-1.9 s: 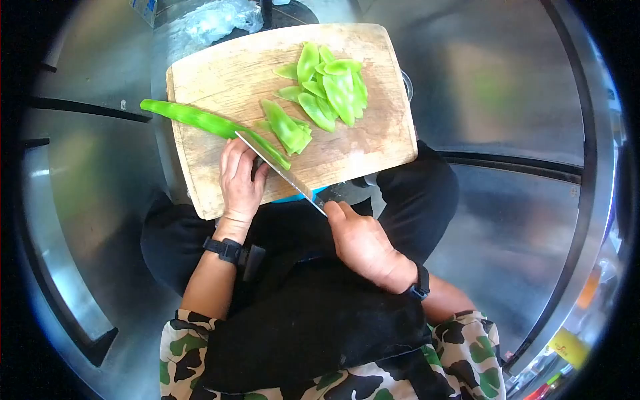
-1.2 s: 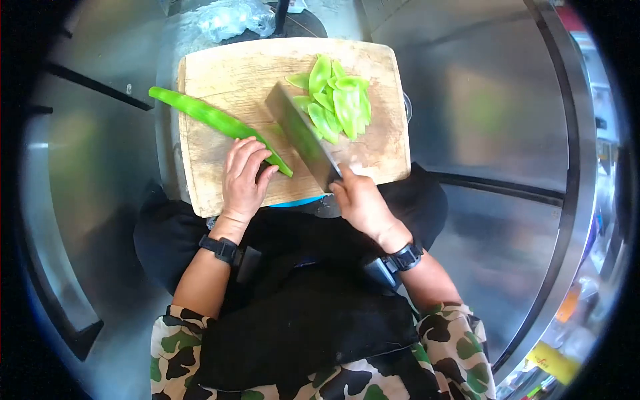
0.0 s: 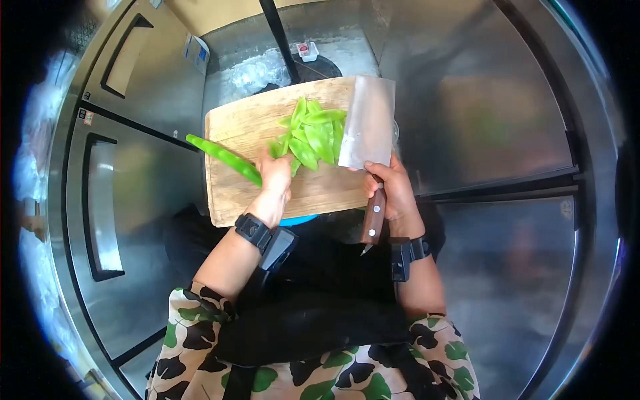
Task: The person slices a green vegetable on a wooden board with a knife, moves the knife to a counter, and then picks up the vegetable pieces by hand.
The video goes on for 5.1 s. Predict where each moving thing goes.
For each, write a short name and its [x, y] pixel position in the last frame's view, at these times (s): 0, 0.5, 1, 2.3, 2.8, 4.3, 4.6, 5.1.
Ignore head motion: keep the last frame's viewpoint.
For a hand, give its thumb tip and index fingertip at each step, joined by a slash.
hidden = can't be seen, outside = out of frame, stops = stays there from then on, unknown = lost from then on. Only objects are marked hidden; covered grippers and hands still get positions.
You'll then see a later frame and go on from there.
steel cleaver with wooden handle: [369, 128] [391, 130] [388, 132] [298, 168] [282, 190] [288, 171] [290, 175] [285, 192]
long peeled green vegetable stalk: [230, 160] [230, 160] [230, 160] [249, 157] stops
left hand: [289, 152]/[273, 145] [304, 144]/[284, 129] [340, 130]/[334, 108] [273, 183]/[270, 171] [266, 181]/[267, 169] stops
right hand: [369, 163]/[368, 148] [386, 164]/[385, 150] [381, 166]/[380, 153] [323, 204]/[322, 196] [323, 231]/[316, 213] [315, 202]/[317, 196] [319, 215]/[318, 205] [326, 233]/[319, 220]

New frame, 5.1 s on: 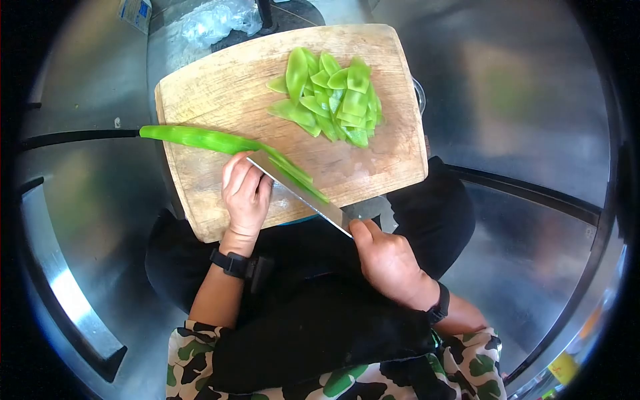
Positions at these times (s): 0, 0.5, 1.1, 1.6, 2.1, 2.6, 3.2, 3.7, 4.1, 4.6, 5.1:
steel cleaver with wooden handle: [300, 194] [308, 150] [297, 185] [279, 155] [291, 172] [282, 167] [279, 162] [276, 158] [283, 146] [274, 163] [276, 140]
long peeled green vegetable stalk: [226, 143] [221, 143] [212, 142] [212, 141] [211, 142] [206, 141] [208, 142] [206, 140] [206, 142] [201, 142] [200, 142]
left hand: [267, 173]/[265, 162] [271, 172]/[267, 164] [267, 169]/[264, 159] [266, 169]/[262, 160] [263, 169]/[258, 158] [263, 168]/[257, 158] [258, 166]/[252, 156] [257, 165]/[251, 156] [254, 167]/[249, 158] [252, 166]/[247, 157] [247, 167]/[243, 157]
right hand: [368, 244]/[358, 231] [348, 204]/[349, 192] [361, 238]/[355, 228] [327, 199]/[330, 191] [344, 227]/[348, 220] [333, 215]/[335, 206] [336, 218]/[338, 206] [325, 206]/[326, 195] [328, 203]/[333, 190] [326, 214]/[329, 203] [322, 195]/[327, 182]

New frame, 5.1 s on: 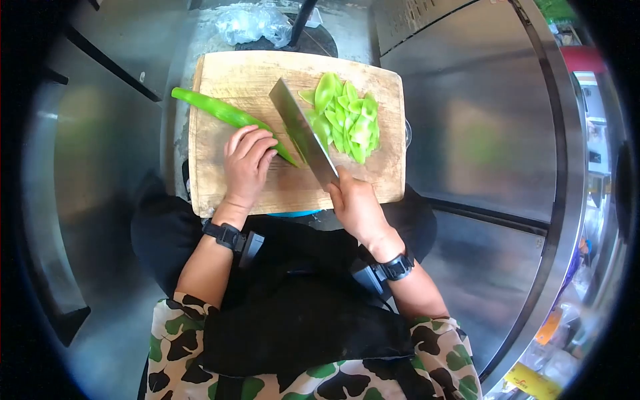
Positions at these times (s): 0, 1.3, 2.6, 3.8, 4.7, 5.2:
steel cleaver with wooden handle: [305, 136] [293, 146] [286, 142] [281, 139] [277, 135] [272, 132]
long peeled green vegetable stalk: [238, 118] [234, 116] [229, 113] [227, 112] stops
left hand: [272, 152]/[273, 142] [268, 147]/[267, 139] [263, 144]/[262, 135] [255, 141]/[254, 131] stops
right hand: [331, 188]/[337, 179] [325, 197]/[330, 186] [319, 193]/[323, 184] [315, 190]/[319, 181] [311, 186]/[314, 176] [304, 180]/[306, 170]

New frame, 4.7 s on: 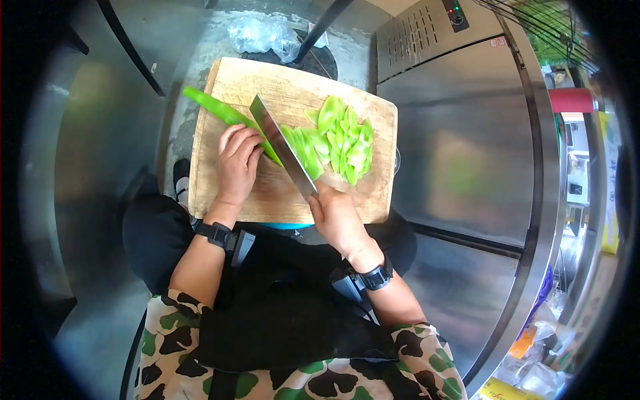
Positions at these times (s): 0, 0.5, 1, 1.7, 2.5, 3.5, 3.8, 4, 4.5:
steel cleaver with wooden handle: [284, 149] [279, 146] [314, 151] [349, 151] [363, 160] [393, 155] [328, 165] [314, 165] [297, 174]
long peeled green vegetable stalk: [235, 118] [233, 117] [234, 118] [250, 132] [250, 132] [256, 139] [254, 136] [254, 138] [244, 134]
left hand: [258, 148]/[260, 140] [258, 148]/[259, 139] [245, 142]/[257, 121] [309, 130]/[332, 139] [357, 137]/[356, 134] [271, 160]/[298, 146] [278, 169]/[288, 151] [277, 167]/[282, 154] [274, 164]/[278, 155]
right hand: [310, 200]/[314, 192] [303, 194]/[306, 185] [324, 191]/[324, 183] [358, 186]/[350, 185] [371, 188]/[360, 183] [386, 183]/[380, 174] [342, 211]/[343, 206] [332, 211]/[336, 206] [337, 224]/[332, 203]

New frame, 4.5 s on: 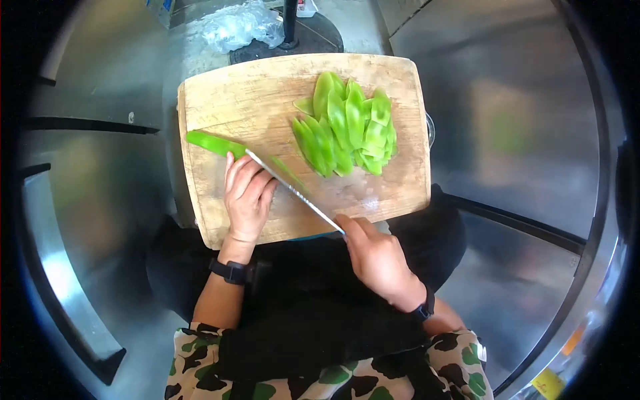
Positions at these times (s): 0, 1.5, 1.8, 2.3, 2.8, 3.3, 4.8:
steel cleaver with wooden handle: [295, 192] [298, 181] [294, 190] [280, 168] [287, 178] [279, 164] [281, 149]
left hand: [272, 181]/[271, 172] [272, 179]/[269, 171] [270, 179]/[266, 169] [270, 179]/[265, 170] [266, 180]/[259, 171] [266, 179]/[260, 169] [254, 176]/[244, 167]
right hand: [355, 240]/[343, 218] [347, 233]/[347, 225] [344, 241]/[345, 232] [328, 215]/[330, 206] [333, 234]/[337, 220] [320, 212]/[323, 200] [316, 202]/[322, 189]

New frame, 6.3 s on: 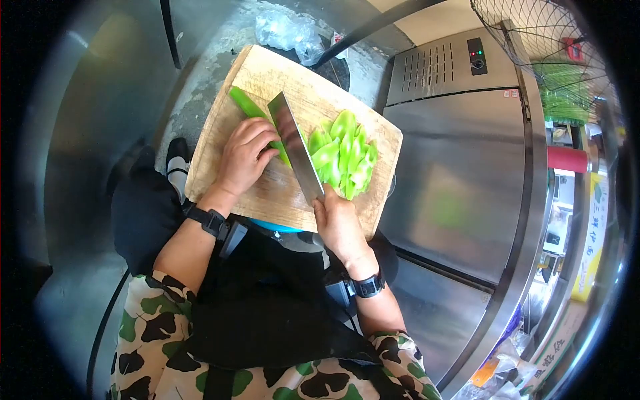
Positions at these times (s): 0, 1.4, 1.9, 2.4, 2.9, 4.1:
steel cleaver with wooden handle: [297, 150] [302, 157] [296, 153] [299, 149] [292, 148] [285, 130]
long peeled green vegetable stalk: [260, 120] [266, 133] [266, 133] [264, 131] [263, 128] [263, 125]
right hand: [315, 204]/[321, 187] [319, 210]/[324, 200] [314, 203]/[319, 193] [312, 202]/[317, 190] [308, 199]/[313, 185] [299, 178]/[303, 165]

